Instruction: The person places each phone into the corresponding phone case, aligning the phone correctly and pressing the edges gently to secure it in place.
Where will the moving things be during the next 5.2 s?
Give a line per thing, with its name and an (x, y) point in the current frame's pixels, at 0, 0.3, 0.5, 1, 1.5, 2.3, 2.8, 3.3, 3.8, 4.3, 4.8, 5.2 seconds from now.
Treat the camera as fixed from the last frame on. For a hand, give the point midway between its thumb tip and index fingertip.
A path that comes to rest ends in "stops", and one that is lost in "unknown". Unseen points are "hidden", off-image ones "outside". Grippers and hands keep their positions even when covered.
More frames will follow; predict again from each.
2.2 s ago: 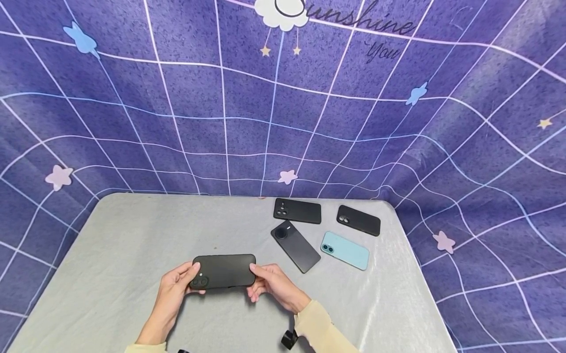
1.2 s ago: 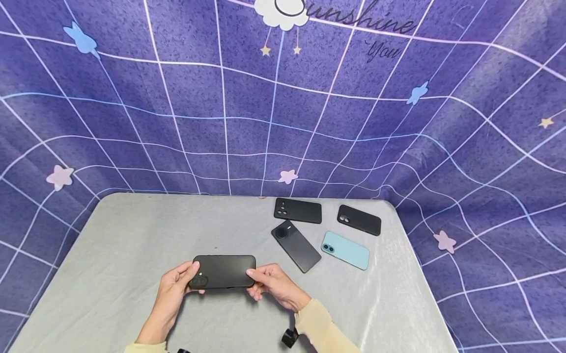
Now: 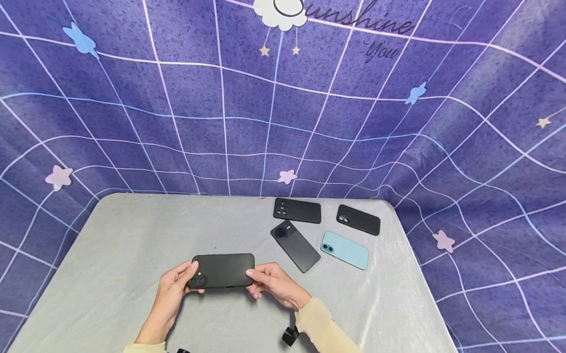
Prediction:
black phone in a black case: (222, 271) (222, 271) (222, 271) (223, 268) (226, 266) (225, 267) (226, 267) (226, 272) (229, 278) (230, 279) (229, 284) (227, 287)
left hand: (194, 261) (193, 262) (194, 262) (194, 262) (198, 266) (197, 267) (197, 268) (198, 272) (201, 276) (203, 276) (202, 270) (201, 271)
right hand: (242, 280) (242, 280) (242, 277) (237, 272) (241, 270) (240, 271) (242, 272) (242, 268) (245, 267) (245, 266) (244, 270) (241, 271)

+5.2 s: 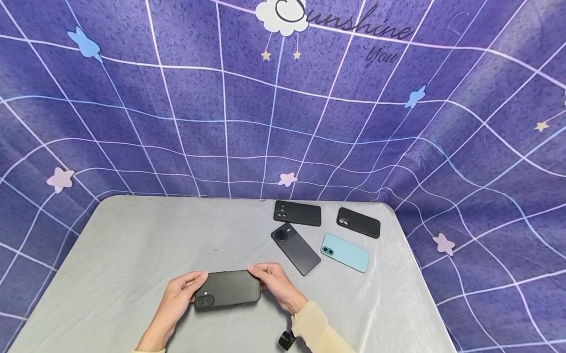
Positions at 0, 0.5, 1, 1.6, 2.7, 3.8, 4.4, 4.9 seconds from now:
black phone in a black case: (227, 289) (226, 290) (227, 290) (229, 284) (216, 282) (183, 279) (178, 267) (178, 267)
left hand: (202, 273) (201, 273) (202, 273) (202, 279) (186, 268) (167, 248) (170, 236) (171, 236)
right hand: (241, 273) (240, 275) (241, 275) (242, 272) (235, 277) (270, 244) (286, 227) (294, 219)

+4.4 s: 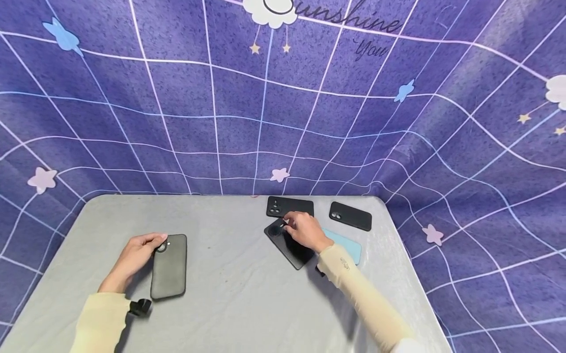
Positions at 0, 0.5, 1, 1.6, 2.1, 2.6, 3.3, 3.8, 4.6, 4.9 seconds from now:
left hand: (161, 235) (162, 235) (164, 238) (166, 242) (193, 244) (226, 257) (251, 257) (262, 242) (271, 236) (273, 237)
right hand: (279, 223) (287, 215) (287, 214) (289, 209) stops

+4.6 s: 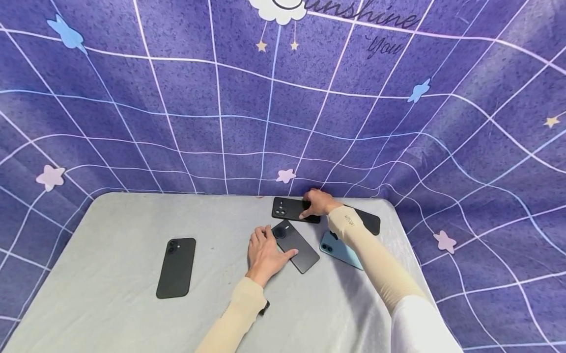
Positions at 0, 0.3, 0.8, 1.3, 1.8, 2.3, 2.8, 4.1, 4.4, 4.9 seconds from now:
dark gray phone with round camera: (294, 246) (295, 247) (295, 247) (295, 247) (295, 247) (294, 247) (292, 249) (265, 257) (261, 260) (258, 262)
black case with round camera cutouts: (296, 210) (296, 210) (296, 209) (296, 209) (296, 210) (296, 209) (296, 210) (295, 216) (293, 220) (293, 225)
left hand: (276, 237) (278, 239) (278, 240) (278, 239) (279, 237) (278, 235) (274, 239) (249, 243) (246, 247) (242, 252)
right hand: (297, 210) (297, 210) (297, 210) (297, 209) (298, 210) (298, 209) (297, 210) (300, 211) (298, 214) (297, 222)

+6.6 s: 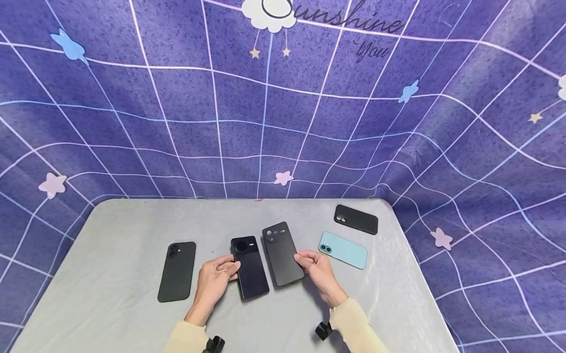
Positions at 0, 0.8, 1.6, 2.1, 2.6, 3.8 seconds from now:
black case with round camera cutouts: (283, 254) (266, 260) (262, 262) (262, 261) (264, 263) (265, 267)
left hand: (231, 259) (233, 257) (235, 256) (237, 257) (239, 257) (246, 257)
right hand: (289, 257) (272, 262) (268, 264) (268, 265) stops

